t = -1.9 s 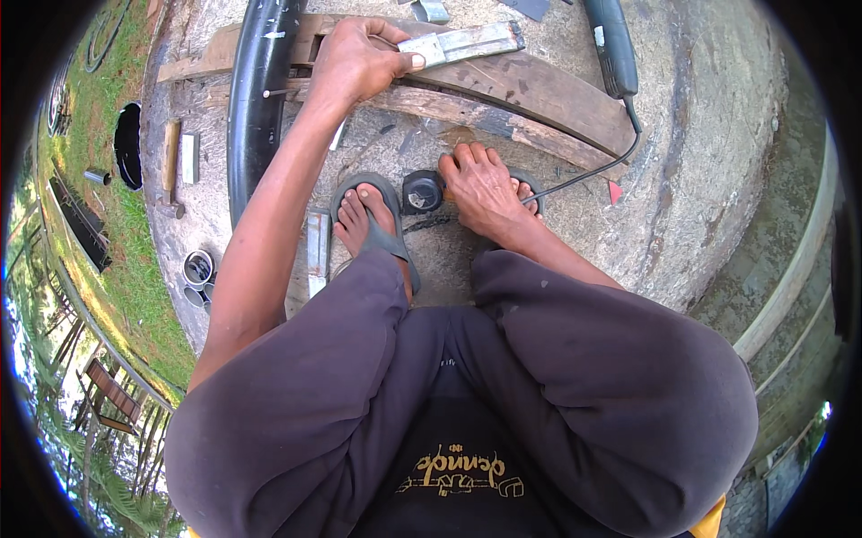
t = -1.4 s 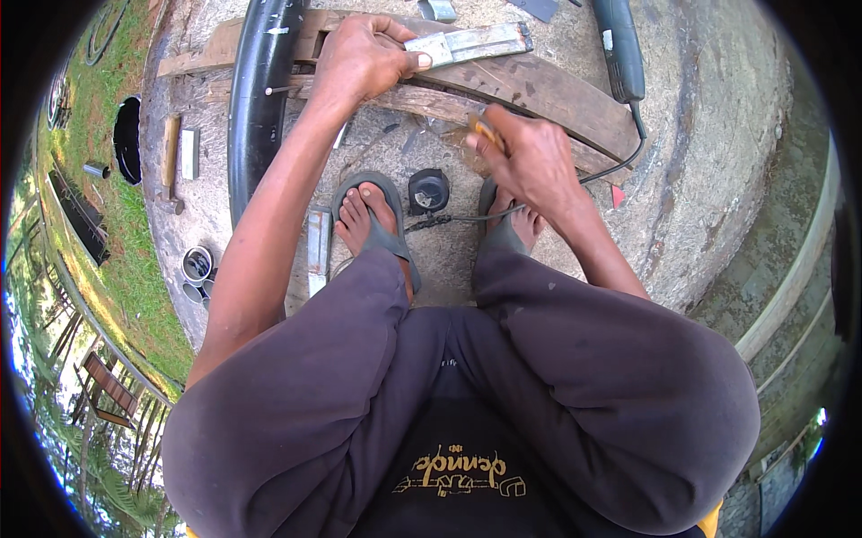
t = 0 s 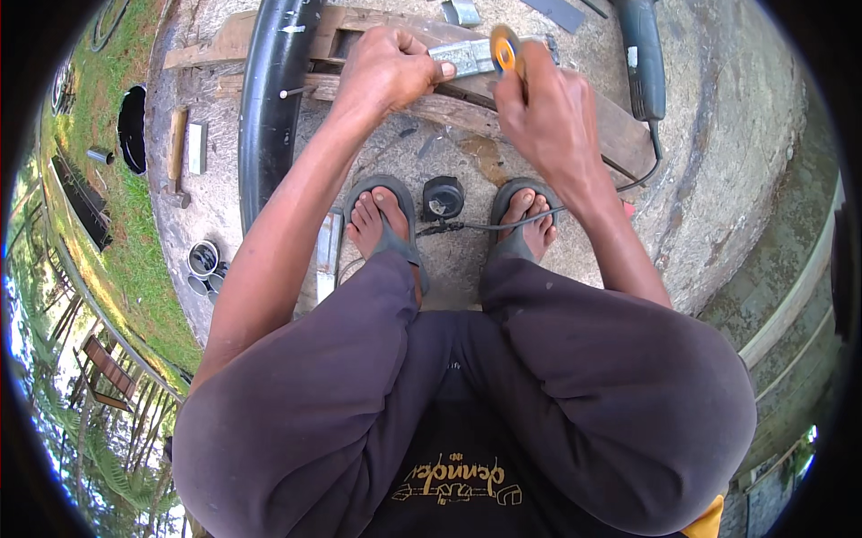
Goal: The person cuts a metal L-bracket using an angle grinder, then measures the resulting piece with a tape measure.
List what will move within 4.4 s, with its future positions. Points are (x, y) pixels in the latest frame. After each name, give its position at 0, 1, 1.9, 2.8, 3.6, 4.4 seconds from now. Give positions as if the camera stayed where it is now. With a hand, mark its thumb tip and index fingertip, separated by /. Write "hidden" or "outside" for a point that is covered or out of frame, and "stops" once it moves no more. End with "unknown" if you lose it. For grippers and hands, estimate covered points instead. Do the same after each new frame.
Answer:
long galvanized metal L-bracket: (488, 55) (499, 56) (518, 51) (481, 65) (443, 37) (428, 43)
small square metal piece: (451, 61) (456, 62) (459, 83) hidden (439, 166) (439, 166)
small cutting disc with yellow label: (505, 51) (486, 147) (468, 201) stops
corded angle grinder: (641, 47) (641, 47) (641, 47) (641, 47) (636, 28) (583, 74)
left hand: (445, 70)/(424, 70) (448, 73)/(425, 73) (443, 99)/(433, 97) (474, 149)/(455, 100) (440, 58)/(424, 22) (569, 212)/(568, 172)
right hand: (501, 86)/(514, 81) (495, 166)/(504, 155) (521, 80)/(545, 52) (465, 92)/(490, 70) (615, 33)/(643, 32) (662, 55)/(555, 24)

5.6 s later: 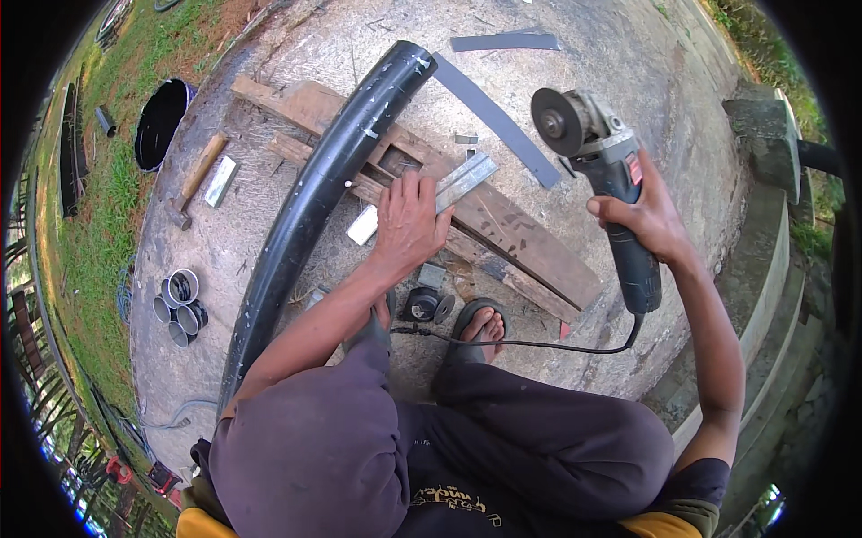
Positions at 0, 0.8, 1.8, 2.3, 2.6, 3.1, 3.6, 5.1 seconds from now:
corded angle grinder: (614, 188) (642, 169) (554, 203) (551, 203) (550, 202) (550, 203) (551, 203) (544, 202)
left hand: (450, 209)/(431, 188) (452, 217)/(429, 191) (446, 219)/(424, 200) stops
right hand: (593, 203)/(612, 144) (631, 189)/(622, 111) (549, 222)/(545, 160) (547, 223)/(541, 160) (545, 225)/(544, 162) (544, 225)/(541, 161) (546, 224)/(542, 162) (539, 218)/(542, 153)

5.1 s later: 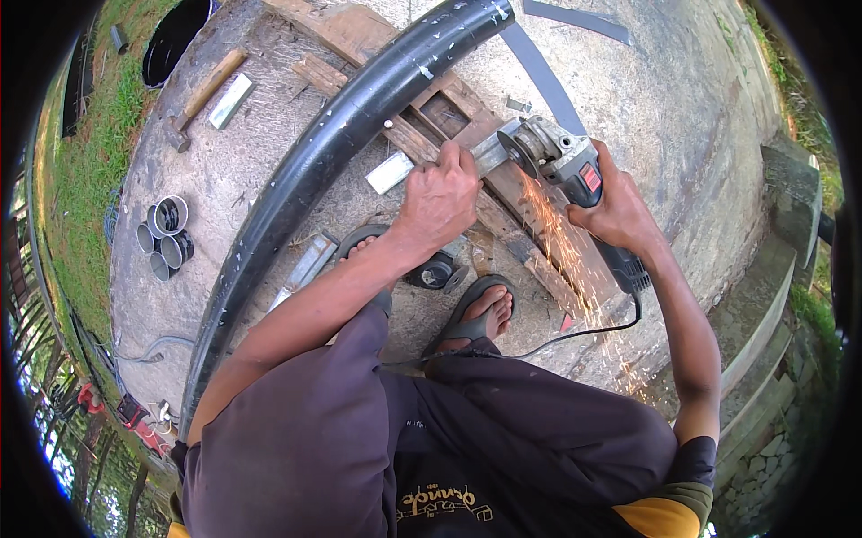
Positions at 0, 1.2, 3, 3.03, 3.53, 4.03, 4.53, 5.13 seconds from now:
corded angle grinder: (589, 192) (584, 187) (597, 216) (596, 215) (598, 213) (590, 208) stops
left hand: (476, 185)/(454, 164) (474, 185)/(454, 165) (484, 171)/(465, 157) (483, 171)/(465, 157) (482, 168)/(460, 154) (478, 163)/(453, 154) (479, 173)/(463, 160) (481, 180)/(467, 171)
right hand: (576, 207)/(591, 140) (568, 203)/(585, 136) (575, 230)/(603, 164) (575, 230)/(603, 163) (576, 229)/(606, 164) (571, 224)/(595, 159) stops

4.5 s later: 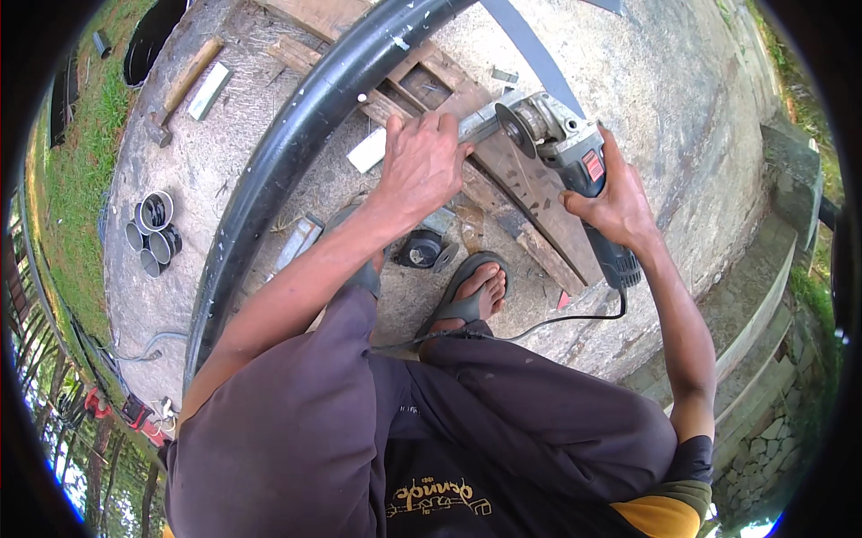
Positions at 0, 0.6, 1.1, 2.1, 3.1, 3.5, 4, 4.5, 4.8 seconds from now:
left hand: (465, 145)/(448, 132) (468, 153)/(452, 143) (455, 154)/(454, 150) (468, 154)/(454, 147) (467, 153)/(451, 136) (457, 156)/(445, 116) (459, 149)/(437, 122) (445, 151)/(437, 147) (444, 153)/(435, 147)

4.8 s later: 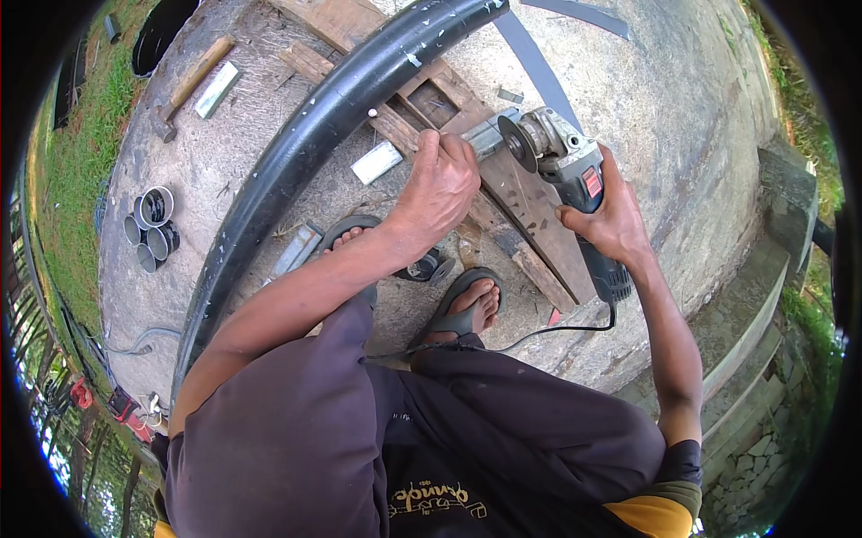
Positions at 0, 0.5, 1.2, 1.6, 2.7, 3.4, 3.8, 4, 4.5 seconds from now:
long galvanized metal L-bracket: (480, 140) (481, 139) (482, 139) (486, 138) (487, 139) (490, 135) (489, 149) (482, 157) (488, 158)
corded angle grinder: (585, 195) (586, 192) (586, 192) (584, 195) (583, 198) (599, 214) (592, 211) (593, 211) (589, 221)
left hand: (446, 170)/(438, 165) (450, 167)/(437, 163) (446, 170)/(439, 163) (449, 172)/(439, 162) (452, 176)/(441, 164) (464, 172)/(448, 157) (472, 181)/(456, 155) (469, 180)/(453, 152) (471, 182)/(468, 154)
right hand: (564, 211)/(588, 142) (566, 208)/(586, 140) (568, 208)/(587, 141) (569, 207)/(588, 138) (569, 211)/(585, 141) (580, 226)/(601, 160) (575, 225)/(597, 160) (575, 223)/(598, 162) (570, 234)/(597, 175)

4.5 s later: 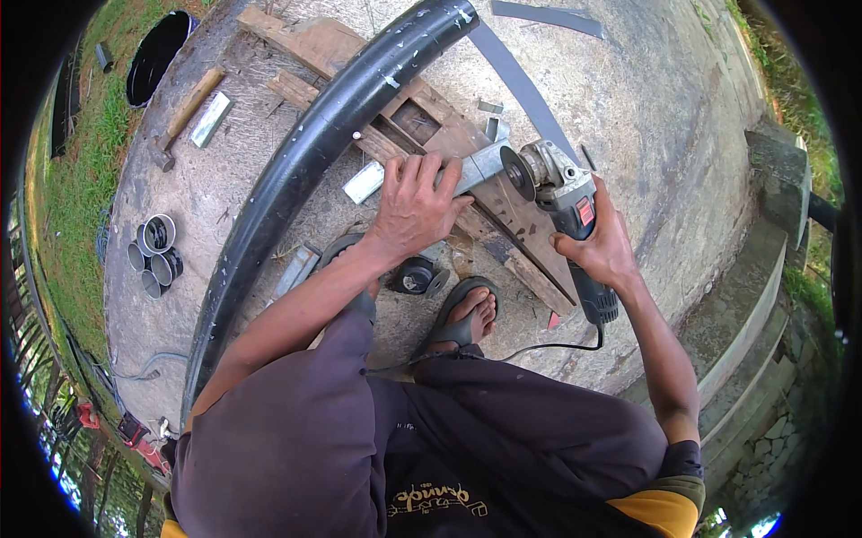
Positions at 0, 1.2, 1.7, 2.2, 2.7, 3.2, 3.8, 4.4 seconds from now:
corded angle grinder: (576, 222) (571, 228) (567, 217) (563, 209) (552, 193) (569, 219) stops
right hand: (559, 236)/(581, 175) (557, 243)/(578, 181) (551, 234)/(575, 169) (549, 223)/(570, 157) (540, 209)/(564, 144) (552, 236)/(577, 172) stops

